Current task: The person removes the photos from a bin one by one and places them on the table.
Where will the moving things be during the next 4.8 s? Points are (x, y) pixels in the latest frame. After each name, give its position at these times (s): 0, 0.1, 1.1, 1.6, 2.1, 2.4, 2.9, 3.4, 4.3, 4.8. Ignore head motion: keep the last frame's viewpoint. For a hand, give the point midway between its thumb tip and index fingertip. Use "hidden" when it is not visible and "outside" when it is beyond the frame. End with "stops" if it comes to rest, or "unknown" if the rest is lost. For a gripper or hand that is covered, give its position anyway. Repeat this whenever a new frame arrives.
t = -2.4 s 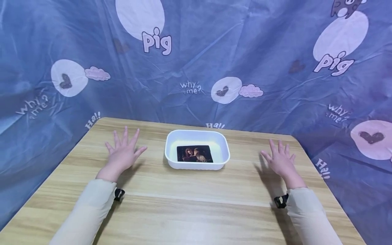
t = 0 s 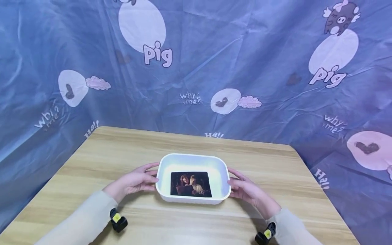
white plastic bin: (193, 179) (193, 180) (193, 189) stops
dark warm-toned photo: (190, 184) (191, 186) (191, 195) (191, 195) (191, 195) (191, 195) (191, 195) (191, 193) (201, 166) (232, 144)
left hand: (161, 173) (161, 174) (159, 183) stops
right hand: (232, 177) (232, 178) (227, 165) (199, 181) (198, 188) (199, 192) (199, 192) (200, 188) (218, 164) (248, 149)

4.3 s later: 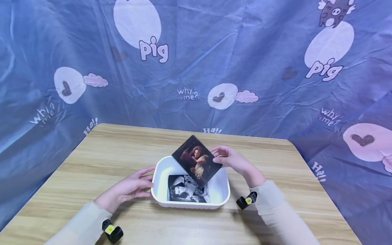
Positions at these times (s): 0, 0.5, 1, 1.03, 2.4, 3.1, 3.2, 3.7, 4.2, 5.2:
dark warm-toned photo: (197, 160) (228, 138) (225, 147) (224, 147) (217, 148) stops
right hand: (215, 158) (244, 143) (239, 152) (238, 152) (241, 138) (204, 167) (201, 171) (195, 179) (196, 184) (196, 178)

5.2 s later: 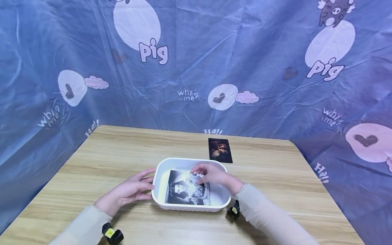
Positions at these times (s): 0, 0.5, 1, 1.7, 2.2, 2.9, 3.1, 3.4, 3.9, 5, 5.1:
black-and-white photo of a woman: (188, 188) (187, 181) (196, 159) (231, 143) (239, 149) (238, 151) stops
right hand: (197, 180) (198, 172) (210, 155) (246, 145) (252, 152) (253, 154) (253, 154) (256, 151) (250, 138) (199, 172) (198, 175)

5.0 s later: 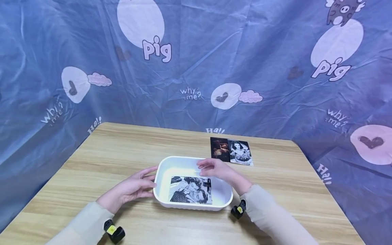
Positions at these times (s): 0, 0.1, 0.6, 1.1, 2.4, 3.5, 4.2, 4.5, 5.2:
black-and-white photo of a couple: (190, 190) (190, 190) (190, 190) (191, 190) (190, 186) (202, 158) (244, 144) (255, 150) (256, 153)
right hand: (202, 171) (200, 175) (199, 184) (201, 187) (202, 179) (219, 155) (260, 147) (270, 155) (272, 159)

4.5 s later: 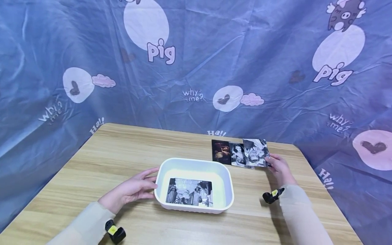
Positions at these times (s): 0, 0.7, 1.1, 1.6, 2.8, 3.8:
black-and-white photo of a couple: (257, 152) (258, 156) (256, 158) stops
right hand: (271, 158) (273, 163) (275, 159) (253, 144) (202, 190) (204, 186)

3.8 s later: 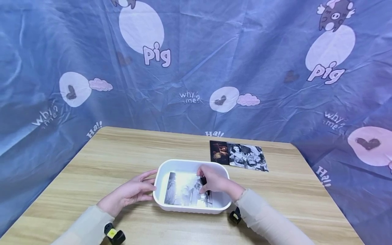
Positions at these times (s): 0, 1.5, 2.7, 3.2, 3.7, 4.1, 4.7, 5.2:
black-and-white photo of a scene: (188, 190) (233, 140) (267, 158) stops
right hand: (203, 187) (252, 148) (283, 167) (284, 157) (239, 148) (205, 173) (201, 191) (202, 192)

